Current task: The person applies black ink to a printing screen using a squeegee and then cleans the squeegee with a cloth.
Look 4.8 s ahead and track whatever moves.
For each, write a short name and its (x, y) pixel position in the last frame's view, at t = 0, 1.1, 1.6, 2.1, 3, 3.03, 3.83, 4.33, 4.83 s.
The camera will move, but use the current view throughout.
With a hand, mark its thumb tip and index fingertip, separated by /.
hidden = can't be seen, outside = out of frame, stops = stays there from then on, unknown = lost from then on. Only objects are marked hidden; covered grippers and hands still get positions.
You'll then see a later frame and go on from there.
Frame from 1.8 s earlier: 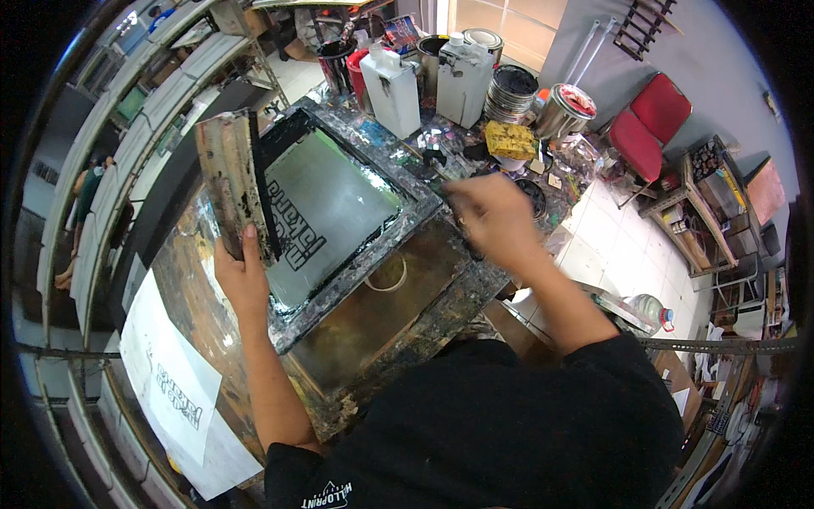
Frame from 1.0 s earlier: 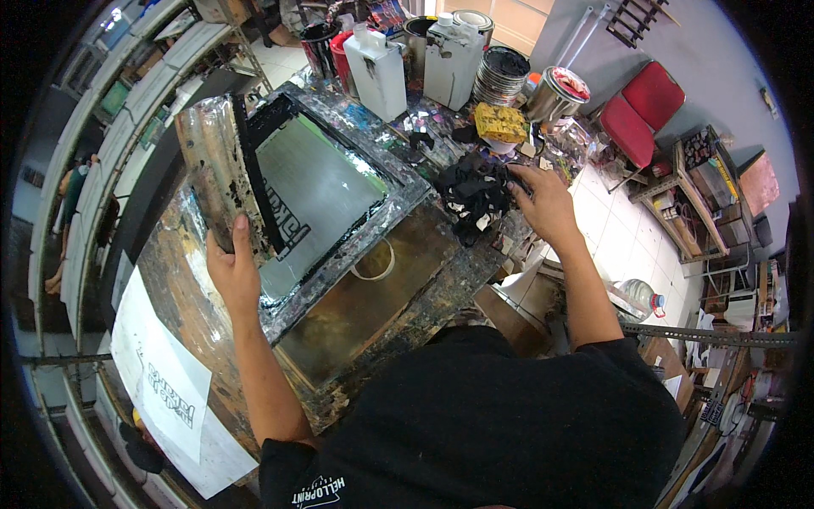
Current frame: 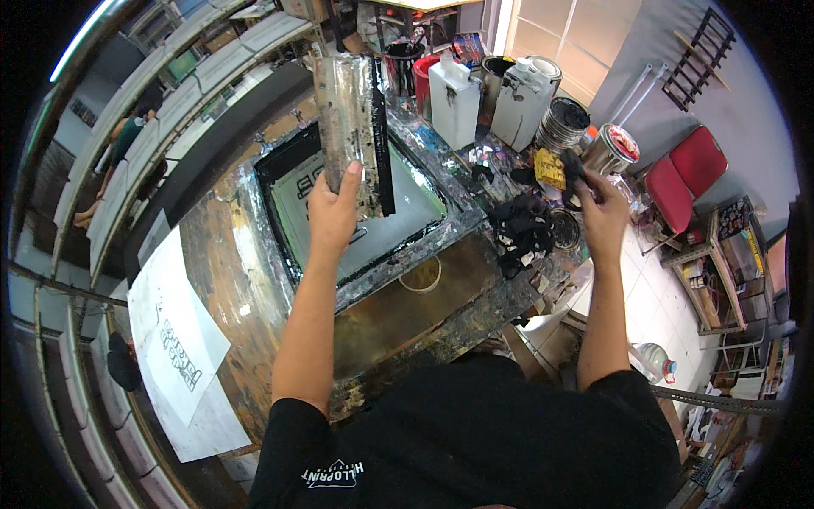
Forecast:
wooden squeegee with orange blade: (354, 135) (309, 77) (293, 61) (294, 63) (310, 64) (307, 64) (253, 60) (230, 88) (270, 84)
small black rag: (572, 171) (327, 55) (331, 95) (338, 32) (337, 39) (334, 44) (330, 108) (459, 85) (561, 225)
left hand: (354, 161)/(353, 165) (311, 89)/(312, 99) (296, 71)/(296, 79) (294, 78)/(294, 89) (307, 78)/(311, 84) (307, 76)/(311, 83) (266, 68)/(262, 80) (236, 104)/(241, 107) (276, 108)/(271, 114)
right hand: (578, 182)/(582, 170) (340, 56)/(333, 52) (345, 100)/(335, 96) (344, 32)/(344, 27) (339, 40)/(332, 34) (338, 44)/(331, 38) (337, 102)/(331, 99) (470, 78)/(464, 69) (574, 229)/(578, 215)

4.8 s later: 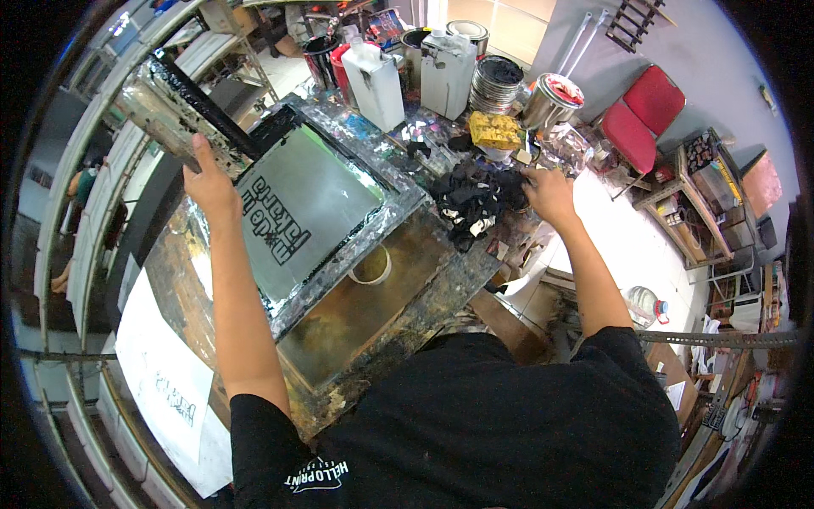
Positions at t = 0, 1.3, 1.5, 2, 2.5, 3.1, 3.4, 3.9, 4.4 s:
wooden squeegee with orange blade: (188, 115) (424, 164) (432, 170) (425, 154) (426, 148) (404, 154) (413, 158) (418, 148) (405, 126)
large bundle of black cloth: (469, 204) (493, 139) (493, 132) (479, 113) (478, 138) (480, 123) (471, 108) (471, 92) (455, 168)
left hand: (196, 137)/(198, 143) (415, 199)/(394, 200) (434, 205)/(408, 207) (429, 184)/(420, 188) (427, 177)/(422, 184) (406, 184)/(399, 186) (419, 189)/(402, 191) (424, 178)/(408, 182) (409, 144)/(409, 163)
right hand: (527, 188)/(529, 173) (520, 114)/(514, 104) (505, 100)/(506, 94) (466, 101)/(483, 99) (470, 128)/(480, 122) (487, 90)/(494, 81) (509, 88)/(479, 75) (462, 83)/(470, 68) (445, 167)/(459, 154)

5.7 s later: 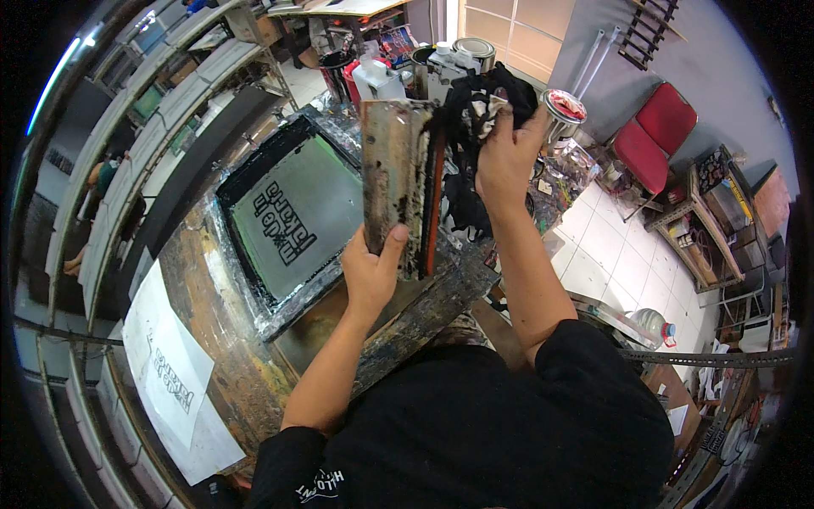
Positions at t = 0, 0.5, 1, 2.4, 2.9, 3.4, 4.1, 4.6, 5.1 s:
wooden squeegee with orange blade: (402, 188) (414, 196) (409, 196) (399, 179) (390, 156) (385, 145) (376, 175) (382, 192) (349, 170)
large bundle of black cloth: (486, 108) (476, 117) (481, 115) (460, 144) (452, 192) (455, 210) (474, 176) (465, 114) (476, 175)
left hand: (405, 226)/(388, 221) (414, 232)/(401, 229) (405, 235)/(389, 234) (402, 203)/(393, 208) (388, 175)/(392, 189) (381, 160)/(396, 171) (357, 204)/(397, 191) (365, 225)/(415, 206) (347, 194)/(336, 188)
right hand: (505, 100)/(510, 90) (457, 150)/(486, 98) (465, 125)/(486, 100) (440, 155)/(453, 126) (434, 207)/(448, 174) (443, 232)/(450, 199) (467, 186)/(484, 154) (456, 115)/(477, 86) (470, 178)/(486, 147)

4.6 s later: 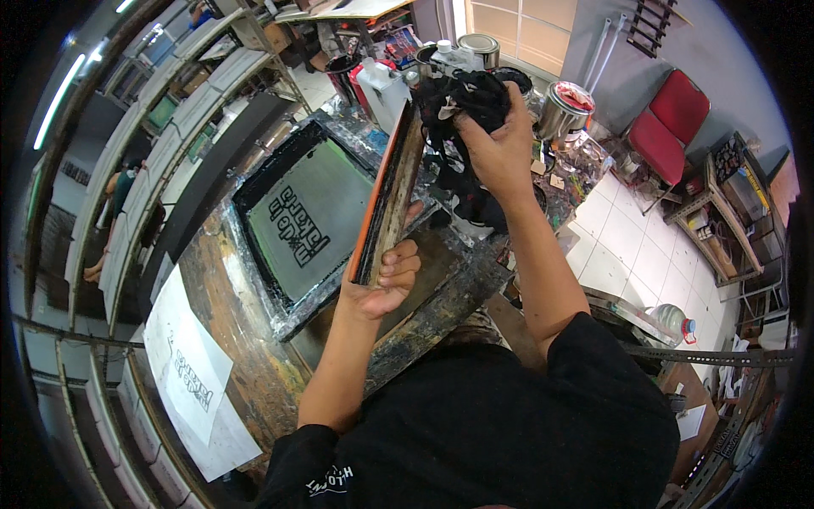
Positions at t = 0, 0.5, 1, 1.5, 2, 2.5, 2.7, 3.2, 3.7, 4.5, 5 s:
wooden squeegee with orange blade: (388, 193) (356, 172) (399, 149) (313, 163) (256, 246) (332, 233) (333, 222) (336, 224) (384, 209) hidden hidden
large bundle of black cloth: (466, 112) (483, 172) (444, 183) (485, 170) (503, 182) (538, 190) (502, 201) (457, 237) (459, 244) (446, 253) (435, 260)
left hand: (372, 226)/(422, 206) (353, 197)/(344, 191) (393, 213)/(364, 197) (316, 182)/(296, 175) (256, 279)/(264, 270) (313, 262)/(323, 255) (305, 254)/(318, 240) (310, 257)/(322, 239) (346, 245)/(361, 227) (590, 215)/(616, 159) (499, 266)/(536, 286)
right hand: (456, 113)/(476, 82) (476, 176)/(491, 144) (441, 198)/(452, 161) (491, 170)/(493, 135) (520, 172)/(522, 141) (561, 187)/(565, 157) (518, 205)/(531, 174) (458, 265)/(461, 228) (469, 260)/(474, 234) (708, 365)/(686, 321) unknown

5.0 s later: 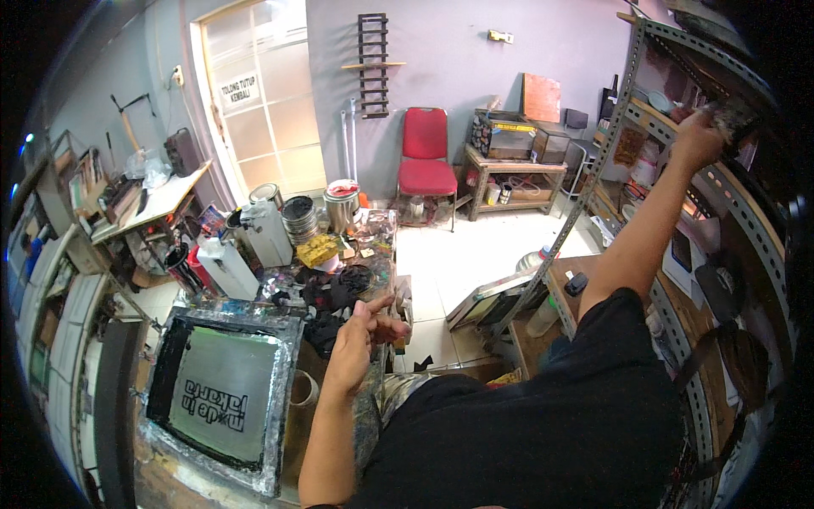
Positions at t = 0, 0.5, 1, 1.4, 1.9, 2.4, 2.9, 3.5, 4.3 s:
large bundle of black cloth: (323, 331) (323, 331) (322, 339) (306, 332) (243, 427) hidden hidden (255, 411) (307, 326)
ink-stained printing screen frame: (223, 392) (223, 392) (223, 392) (218, 390) (177, 372) (171, 380) (159, 379) (166, 385) (187, 370)
left hand: (358, 300)/(392, 302) (397, 381)/(403, 370) (276, 499)/outside (265, 476)/(237, 491) (202, 472)/(183, 484) (220, 476)/(198, 489) (206, 471)/(185, 483) (218, 471)/(196, 485) (199, 474)/(181, 481)
right hand: (701, 108)/(700, 123) (527, 128)/(545, 106) (340, 366)/(315, 330) (320, 325)/(315, 306) (226, 401)/(223, 416) (217, 398)/(211, 400) (190, 385)/(188, 393) (234, 371)/(226, 389) (315, 280)/(308, 306)

